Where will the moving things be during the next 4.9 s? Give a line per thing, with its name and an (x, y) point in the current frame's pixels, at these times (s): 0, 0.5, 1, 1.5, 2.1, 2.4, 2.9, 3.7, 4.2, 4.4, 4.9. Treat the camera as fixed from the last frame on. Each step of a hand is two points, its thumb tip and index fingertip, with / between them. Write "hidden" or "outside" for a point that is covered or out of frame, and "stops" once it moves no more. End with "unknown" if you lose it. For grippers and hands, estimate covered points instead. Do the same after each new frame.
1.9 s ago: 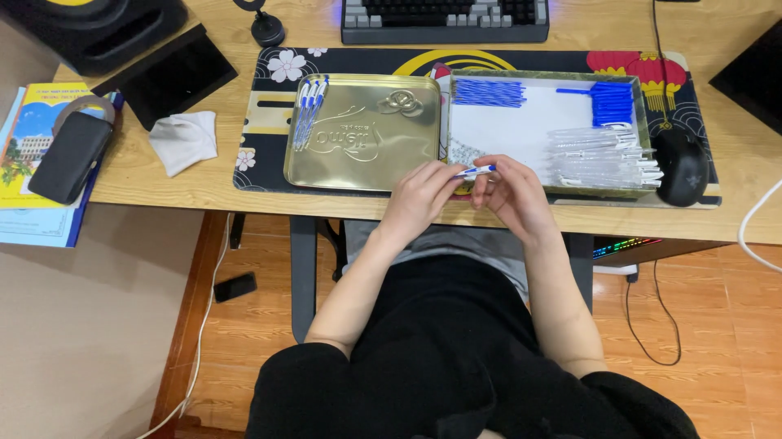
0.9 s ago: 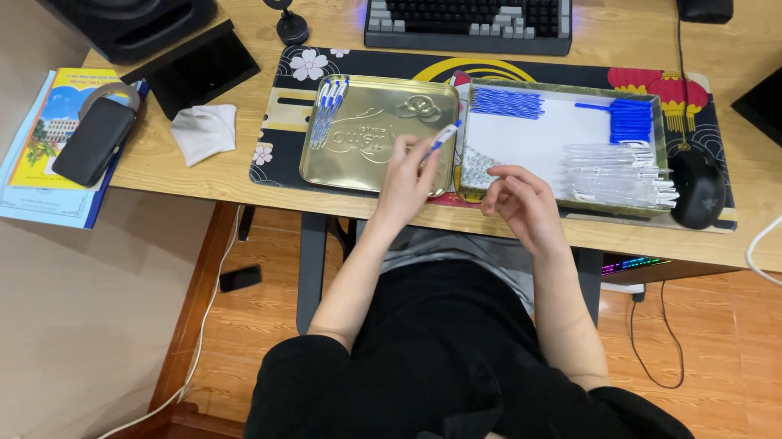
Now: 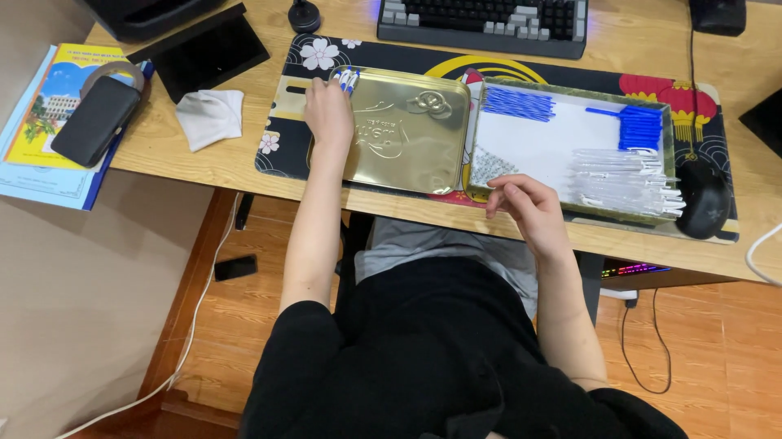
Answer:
clear pen barrel with white clip: hidden hidden hidden hidden hidden hidden hidden (547, 128) (502, 177) (469, 152) (469, 140)
left hand: (343, 94)/(335, 86) (345, 92)/(338, 80) (346, 92)/(342, 90) (360, 95)/(362, 103) (472, 197)/(480, 156) (478, 199)/(493, 162) (473, 193)/(490, 163) (477, 194)/(482, 155) (481, 188)/(484, 180) (462, 176)/(475, 183) (461, 161)/(481, 159)
right hand: (505, 187)/(488, 186) (498, 188)/(480, 187) (495, 189)/(480, 189) (530, 188)/(515, 185) (626, 128)/(621, 131) (622, 152)/(616, 148) (620, 125)/(618, 123) (556, 136)/(546, 129) (491, 192)/(484, 162) (548, 152)/(509, 145) (503, 161)/(506, 161)

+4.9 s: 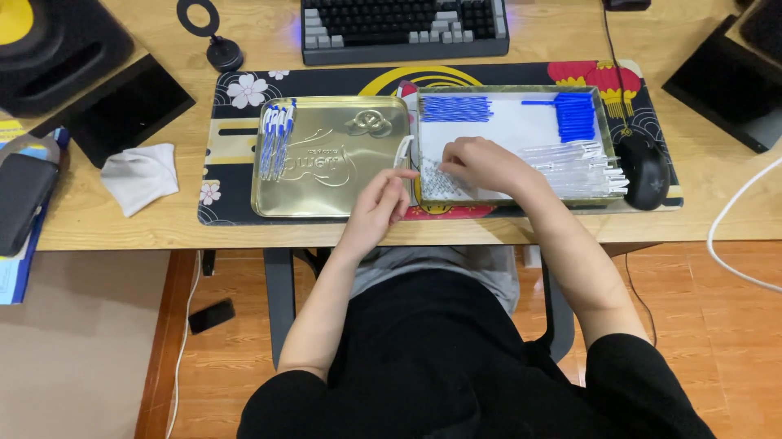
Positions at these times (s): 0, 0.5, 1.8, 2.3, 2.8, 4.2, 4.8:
clear pen barrel with white clip: (401, 157) (417, 171) (431, 190) (434, 202) (439, 202) (408, 180) (406, 181)
small metal spring: hidden hidden (444, 200) (463, 192) (463, 192) hidden hidden
left hand: (397, 180)/(417, 174) (406, 187)/(424, 181) (439, 201)/(444, 195) (430, 207)/(437, 192) (428, 208)/(437, 194) (405, 188)/(414, 177) (405, 188)/(414, 179)
right hand: (442, 170)/(446, 168) (447, 173)/(445, 170) (444, 203)/(445, 198) (469, 188)/(464, 187) (468, 188)/(465, 185) (456, 111)/(462, 112) (456, 108)/(462, 109)

